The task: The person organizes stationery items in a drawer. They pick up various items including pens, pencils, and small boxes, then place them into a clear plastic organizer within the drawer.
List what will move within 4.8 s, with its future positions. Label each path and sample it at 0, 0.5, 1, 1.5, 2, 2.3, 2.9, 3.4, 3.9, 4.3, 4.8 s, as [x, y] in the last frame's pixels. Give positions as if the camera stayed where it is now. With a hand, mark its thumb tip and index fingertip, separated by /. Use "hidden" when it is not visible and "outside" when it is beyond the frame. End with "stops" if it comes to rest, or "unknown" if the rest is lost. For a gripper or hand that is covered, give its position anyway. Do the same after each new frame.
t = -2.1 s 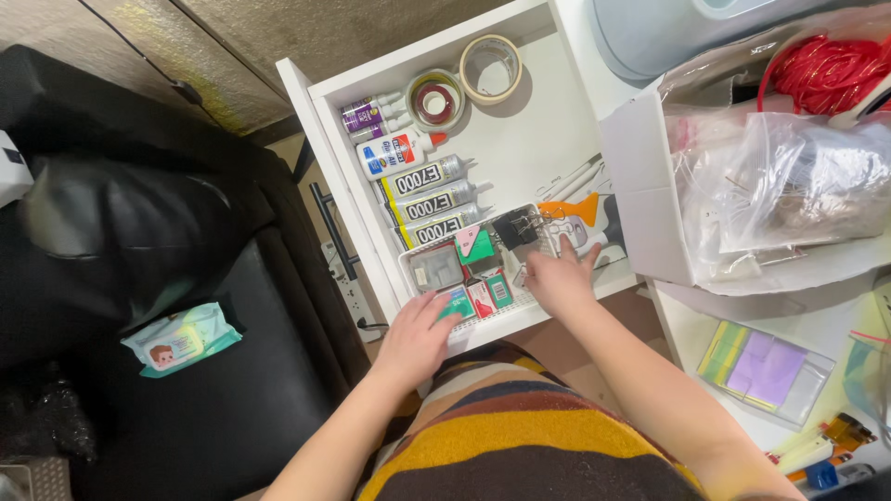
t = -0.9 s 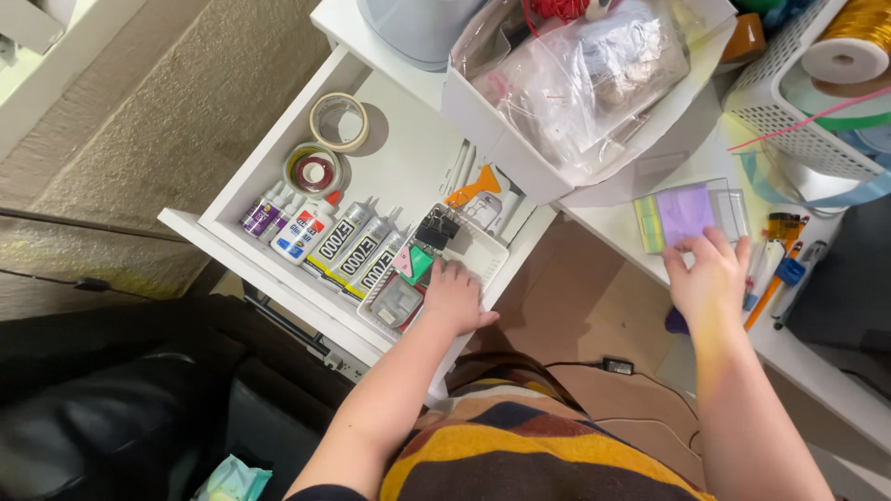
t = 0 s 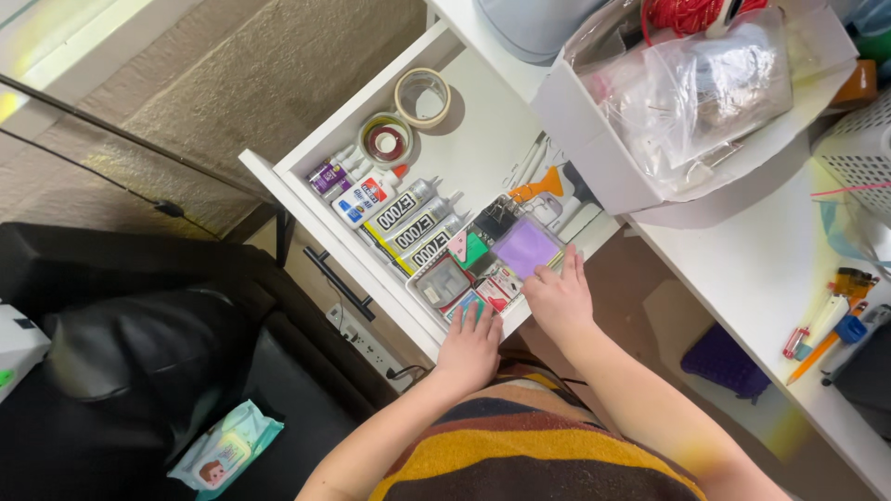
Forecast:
left hand: [497, 358]/[496, 318] [526, 330]/[512, 286] [523, 331]/[502, 291] [520, 332]/[501, 289] [539, 306]/[506, 279] [534, 310]/[505, 275] [511, 277]/[497, 263] [510, 280]/[497, 278] [511, 275]/[498, 273] [513, 280]/[502, 277] [509, 281]/[493, 276]
right hand: [522, 284]/[536, 281] [522, 289]/[531, 294] [523, 289]/[535, 284] [509, 282]/[517, 279] [521, 280]/[531, 284] [522, 278]/[527, 281] [520, 279]/[539, 275] [519, 282]/[525, 283] [515, 285]/[523, 285] [525, 286]/[538, 287] [514, 286]/[520, 287]

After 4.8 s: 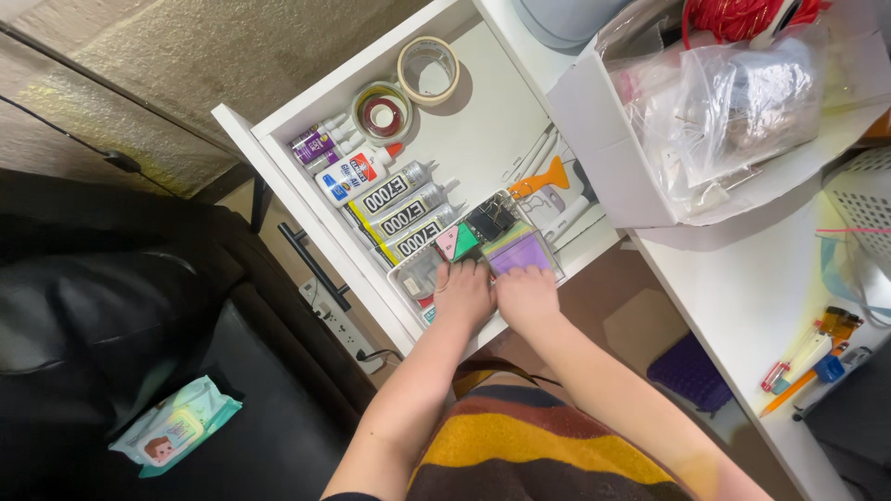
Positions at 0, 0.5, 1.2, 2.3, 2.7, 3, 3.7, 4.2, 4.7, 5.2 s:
amber pencil sharpener: [838, 323] [838, 323] [838, 323] [838, 323] [838, 323] [838, 323] [843, 319] [831, 301] [836, 323] [499, 337]
blue pencil sharpener: [830, 369] [830, 369] [830, 369] [830, 369] [830, 369] [833, 364] hidden hidden hidden [563, 370]
left hand: [498, 282]/[481, 274] [502, 295]/[474, 259] [487, 314]/[496, 288] [479, 234]/[477, 213] [484, 262]/[473, 229] [502, 356]/[497, 324] [561, 397]/[566, 370] [535, 416]/[539, 397] [536, 424]/[536, 396] [513, 350]/[494, 328]
right hand: [503, 287]/[508, 289] [504, 297]/[516, 284] [515, 295]/[526, 238] [646, 375]/[647, 366] [796, 370]/[859, 379] [793, 352]/[833, 348] [824, 356]/[829, 332] [820, 304]/[836, 306] [832, 321]/[850, 322] [561, 341]/[553, 342]

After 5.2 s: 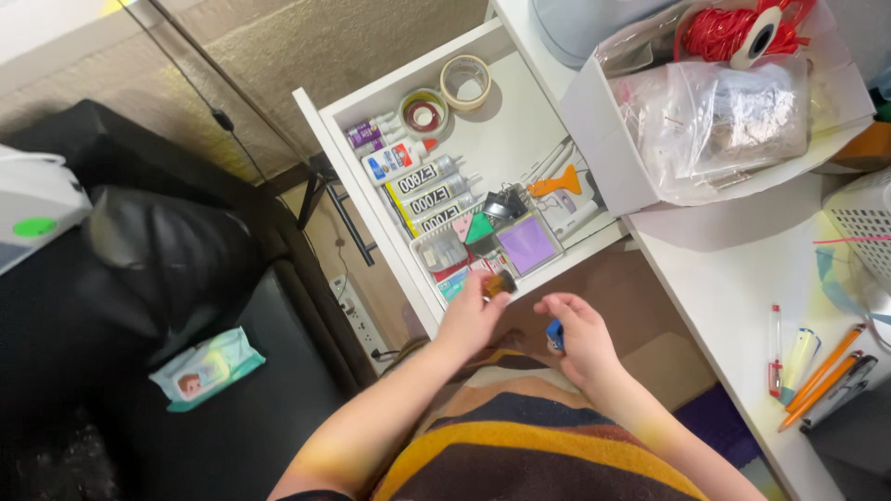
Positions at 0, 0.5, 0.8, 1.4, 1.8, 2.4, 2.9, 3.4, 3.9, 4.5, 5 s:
amber pencil sharpener: [497, 284] [481, 250] [474, 235] stops
blue pencil sharpener: [555, 334] [524, 319] [504, 285] [491, 255] [494, 250] [479, 242] stops
bunch of pens and pencils: [817, 373] [817, 373] [817, 373] [817, 373] [817, 373] [860, 377] [831, 352] [813, 362] [771, 353] [563, 311] [447, 301]
left hand: [507, 293]/[494, 278] [477, 260]/[478, 239] [466, 262]/[464, 249] [460, 265]/[477, 245] [460, 279]/[487, 248] [480, 290]/[505, 257] [475, 308]/[494, 274] [488, 320]/[501, 289] [583, 356]/[581, 315] [589, 308]/[590, 300] [452, 275]/[447, 280]
right hand: [553, 297]/[547, 300] [522, 325]/[536, 305] [495, 289]/[513, 285] [481, 257]/[493, 266] [496, 266]/[499, 249] [797, 367]/[849, 356] [808, 361]/[819, 364] [794, 368]/[843, 369] [750, 353]/[779, 338] [581, 348]/[576, 313] [514, 344]/[505, 310]

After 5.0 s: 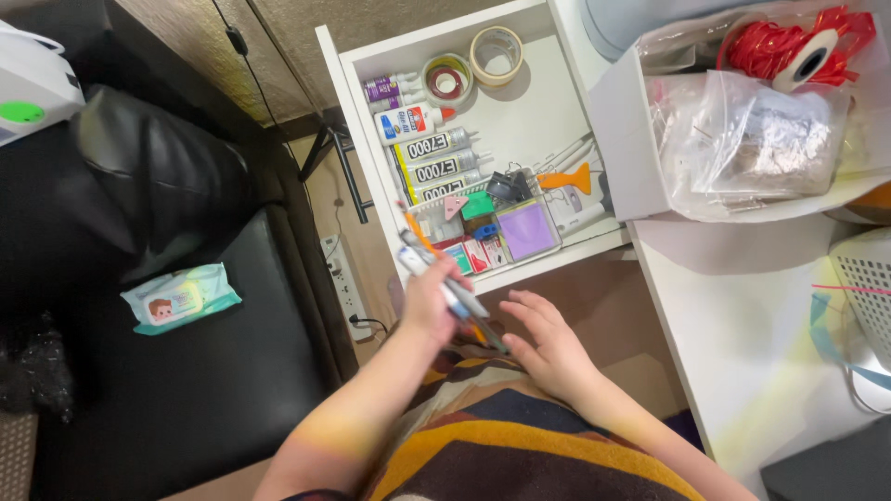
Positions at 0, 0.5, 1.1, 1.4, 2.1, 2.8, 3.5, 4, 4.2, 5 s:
blue pencil sharpener: [486, 232] [486, 232] [486, 232] [486, 232] [483, 232] [480, 232] [540, 221] [530, 227] stops
bunch of pens and pencils: [445, 284] [327, 253] [318, 233] [322, 228] [339, 233] [369, 224] [358, 242] [349, 262] [360, 266] [393, 255]
red and white staple box: [476, 256] [476, 256] [477, 258] [477, 259] [450, 254] [405, 204] [389, 217] [374, 228] [383, 235] [431, 238]
left hand: [456, 258]/[450, 262] [321, 221]/[315, 223] [316, 198]/[311, 201] [321, 194]/[317, 196] [352, 208]/[346, 205] [388, 201]/[381, 190] [377, 219]/[369, 208] [362, 239]/[350, 227] [377, 243]/[362, 227] [418, 248]/[399, 234]
right hand: [506, 341]/[503, 305] [504, 290]/[507, 277] [469, 244]/[468, 248] [481, 267]/[483, 267] [451, 240]/[452, 235] [472, 236]/[472, 231] [543, 221]/[545, 201] [469, 249]/[472, 249] [470, 252]/[471, 250] [459, 228]/[451, 219]

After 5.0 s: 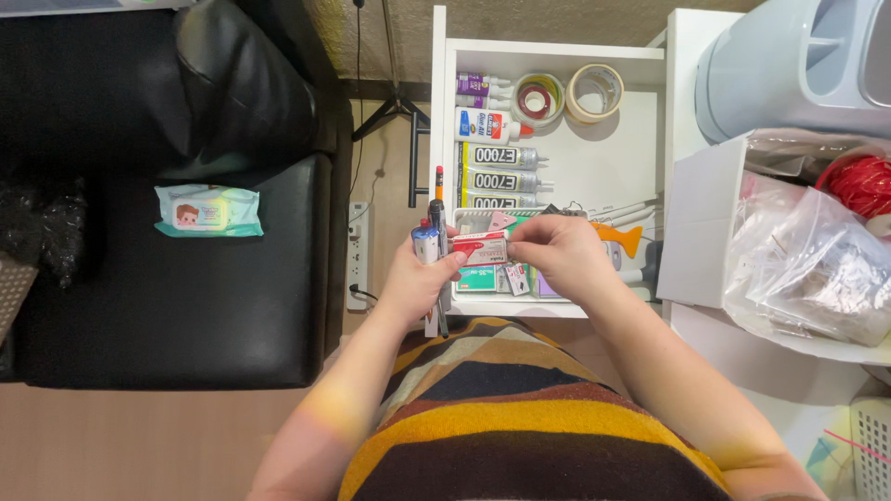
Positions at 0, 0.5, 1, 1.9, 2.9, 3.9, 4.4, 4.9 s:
bunch of pens and pencils: [436, 250] [429, 246] [428, 239] [349, 237] [350, 232] [357, 234] [353, 240] [362, 233]
red and white staple box: [480, 249] [472, 238] [468, 238] [468, 270] [464, 277] stops
small white printed staple box: [518, 278] [518, 278] hidden hidden [502, 267] [482, 269] [486, 262] [486, 262]
left hand: [467, 256]/[453, 235] [462, 247]/[449, 227] [460, 245]/[451, 224] [376, 227]/[361, 211] [378, 222]/[365, 210] [384, 228]/[374, 212] [381, 234]/[370, 220] [391, 228]/[380, 215]
right hand: [516, 252]/[511, 241] [491, 232]/[492, 223] [488, 257]/[484, 232] [475, 271]/[475, 256] [508, 275]/[512, 272] [503, 279]/[505, 278] [506, 280]/[508, 276] [467, 277]/[466, 270]

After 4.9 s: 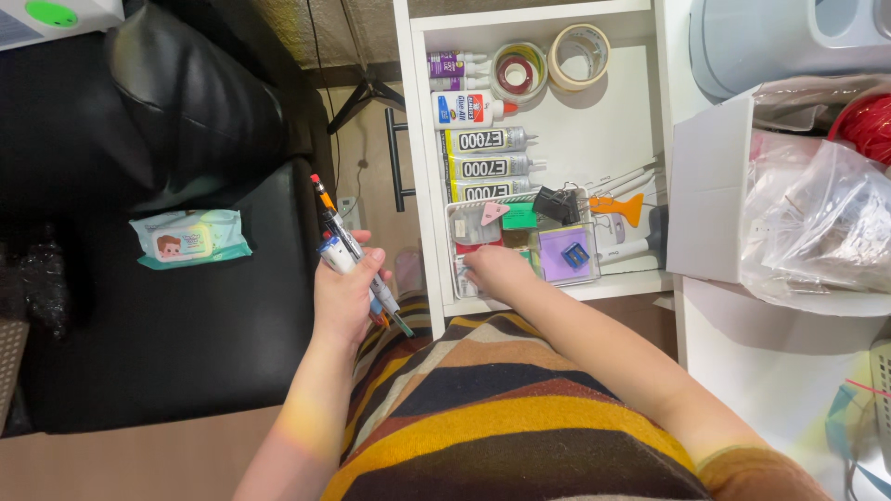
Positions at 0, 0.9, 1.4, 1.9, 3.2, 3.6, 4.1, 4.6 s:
bunch of pens and pencils: [355, 259] [350, 263] [344, 272] [349, 278] [351, 288] [347, 288] [351, 288] [351, 281]
green staple box: hidden [507, 272] [487, 278] stops
left hand: [384, 250]/[370, 235] [379, 256]/[365, 240] [371, 261]/[357, 247] [379, 268]/[365, 251] [379, 279]/[365, 264] [375, 280]/[361, 266] [381, 278]/[367, 264] [380, 272]/[365, 258]
right hand: [470, 276]/[469, 268] [519, 271]/[516, 268] [517, 270]/[518, 269] [512, 267]/[514, 266] [518, 275]/[516, 273] [524, 266]/[518, 264] [493, 279]/[488, 258] [497, 299]/[498, 275]

